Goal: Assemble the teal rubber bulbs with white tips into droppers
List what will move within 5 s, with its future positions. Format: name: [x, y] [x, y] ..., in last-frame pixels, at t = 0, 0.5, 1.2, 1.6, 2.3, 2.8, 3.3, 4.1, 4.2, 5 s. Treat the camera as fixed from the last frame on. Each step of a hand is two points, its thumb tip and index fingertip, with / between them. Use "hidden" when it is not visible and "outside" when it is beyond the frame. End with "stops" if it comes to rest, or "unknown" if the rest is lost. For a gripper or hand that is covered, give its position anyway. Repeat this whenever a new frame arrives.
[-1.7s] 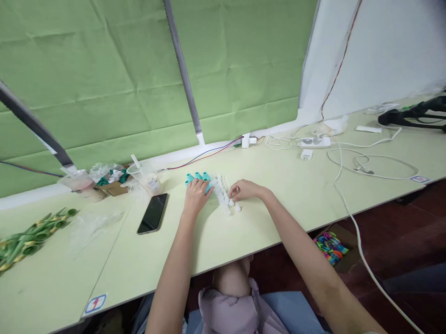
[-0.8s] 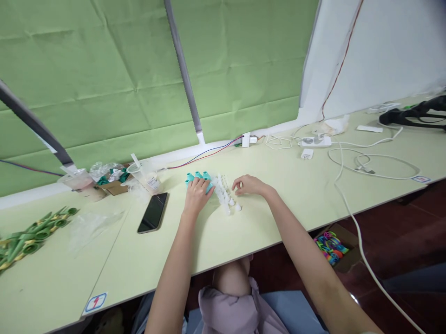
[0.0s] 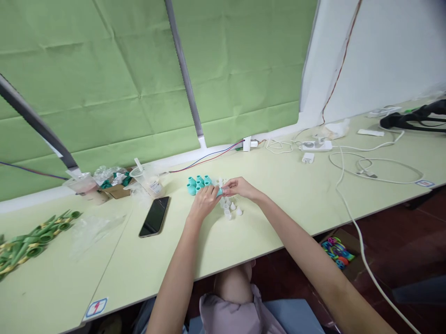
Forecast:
teal rubber bulb: [218, 192] [218, 187] [187, 184] [150, 195] [164, 194] [167, 196] [179, 190] [187, 189] [187, 188] [191, 190]
left hand: [222, 196]/[218, 191] [222, 190]/[217, 188] [190, 180]/[184, 179] [154, 189]/[148, 192] [174, 199]/[162, 195] [174, 198]/[166, 194] [188, 190]/[184, 186] [189, 191]/[187, 185] [190, 191]/[188, 185] [191, 195]/[190, 189]
right hand: [223, 193]/[222, 190] [223, 186]/[222, 183] [258, 168]/[259, 161] [242, 208]/[240, 205] [243, 220]/[240, 216] [236, 226]/[233, 206] [190, 180]/[188, 177] [195, 194]/[196, 190] [196, 193]/[196, 191] [192, 194]/[195, 190]

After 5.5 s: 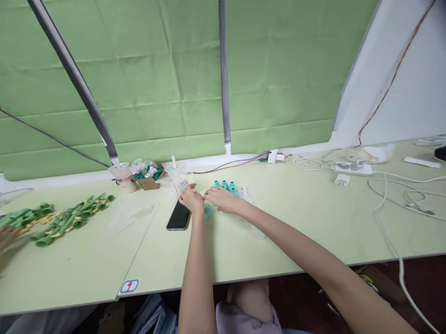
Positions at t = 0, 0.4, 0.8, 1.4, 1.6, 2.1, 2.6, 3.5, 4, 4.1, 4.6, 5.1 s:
teal rubber bulb: [208, 211] [203, 215] [211, 199] [215, 201] stops
small white cap: hidden hidden hidden hidden hidden hidden [264, 220] [264, 220] [259, 187] [253, 187] [248, 192] [234, 188]
left hand: [194, 194]/[196, 185] [186, 194]/[189, 190] [188, 194]/[191, 191] [190, 195]/[193, 191] [191, 194]/[194, 191] [197, 194]/[201, 191] [200, 193]/[204, 190] [201, 192]/[204, 190] [226, 182]/[222, 174] [247, 188]/[246, 181] [256, 195]/[254, 193] [241, 191]/[238, 189]
right hand: [217, 207]/[207, 201] [208, 212]/[203, 208] [213, 198]/[210, 194] [214, 196]/[212, 195] [212, 196]/[210, 193] [274, 184]/[270, 182] [267, 188]/[264, 188] [272, 223]/[269, 218] [270, 186]/[265, 185] [265, 188]/[261, 187] [258, 194]/[254, 194] [267, 207]/[264, 204]

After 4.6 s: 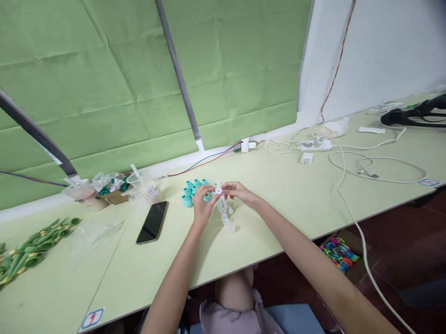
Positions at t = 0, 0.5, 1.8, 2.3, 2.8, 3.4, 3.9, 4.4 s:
small white cap: [218, 189] [206, 187] [219, 192] [220, 193] [221, 194] [223, 195] [219, 187] hidden
left hand: [220, 193]/[218, 191] [207, 191]/[205, 189] [221, 196]/[218, 194] [220, 197]/[219, 195] [217, 197]/[219, 194] [218, 199]/[222, 193] [218, 195]/[217, 188] [194, 188]/[195, 193]
right hand: [222, 192]/[220, 192] [238, 201]/[235, 198] [221, 190]/[222, 189] [222, 193]/[223, 192] [223, 195]/[222, 193] [223, 196]/[224, 194] [221, 188]/[220, 185] [249, 185]/[246, 184]

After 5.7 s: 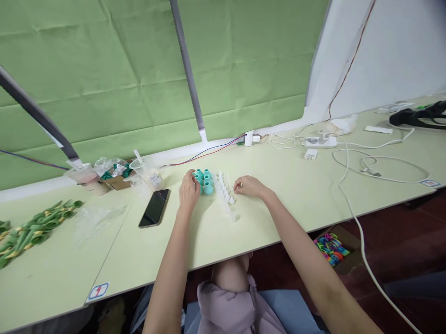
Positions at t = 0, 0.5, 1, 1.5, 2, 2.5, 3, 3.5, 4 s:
translucent white dropper tip: [234, 216] [234, 216] [234, 215] [234, 215] [220, 181] [218, 177] [222, 179] stops
left hand: [196, 180]/[195, 172] [200, 181]/[202, 177] [201, 180]/[201, 184] [200, 179]/[200, 180] [225, 185]/[224, 179] [217, 179]/[219, 175] [222, 181]/[224, 179] [223, 182]/[226, 177] [222, 180]/[225, 185]
right hand: [237, 191]/[235, 192] [229, 188]/[224, 185] [237, 217]/[229, 210] [235, 221]/[229, 216] [224, 182]/[223, 176] [226, 176]/[223, 176] [224, 177]/[225, 178] [223, 179]/[220, 175] [224, 179]/[222, 178]

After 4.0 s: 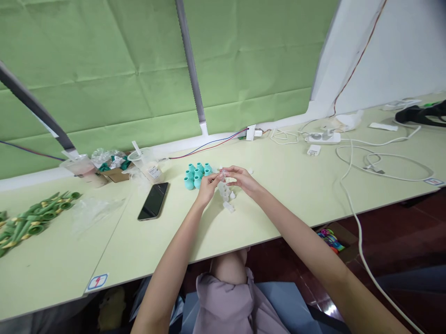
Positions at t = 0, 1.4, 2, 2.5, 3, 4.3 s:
teal rubber bulb: [189, 184] [189, 184] [189, 184] [189, 184] [189, 184] [199, 172]
translucent white dropper tip: [223, 174] [221, 171] [221, 172] [224, 176] [226, 172] [232, 166]
left hand: [224, 174]/[227, 180] [218, 173]/[222, 177] [220, 176]/[222, 173] [221, 180]/[221, 182] [224, 179]/[224, 176] [202, 170]/[203, 162]
right hand: [226, 173]/[223, 172] [230, 168]/[230, 166] [225, 173]/[226, 170] [226, 177]/[228, 176] [225, 175]/[225, 170] [231, 170]/[228, 162]

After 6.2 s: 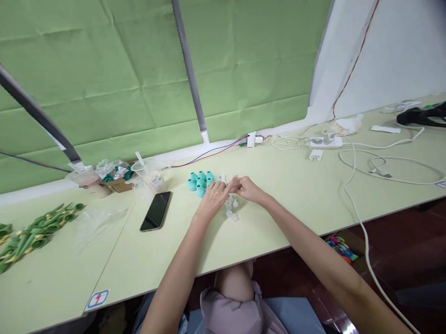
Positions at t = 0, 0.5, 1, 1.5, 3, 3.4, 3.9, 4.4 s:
teal rubber bulb: [222, 187] [222, 187] [220, 184] [226, 178] [257, 159] stops
translucent white dropper tip: [228, 185] [229, 184] [229, 180] [225, 170] [258, 150] stops
left hand: [227, 193]/[233, 177] [228, 191]/[220, 188] [228, 186]/[223, 177] [217, 183]/[209, 167] [190, 180]/[186, 173] [189, 180]/[186, 174] [192, 182]/[191, 175] [194, 181]/[193, 175]
right hand: [228, 190]/[228, 195] [228, 187]/[227, 191] [228, 183]/[225, 175] [223, 184]/[220, 172] [255, 163]/[260, 155] [244, 175]/[242, 168] [234, 220]/[236, 220] [229, 217]/[229, 213]

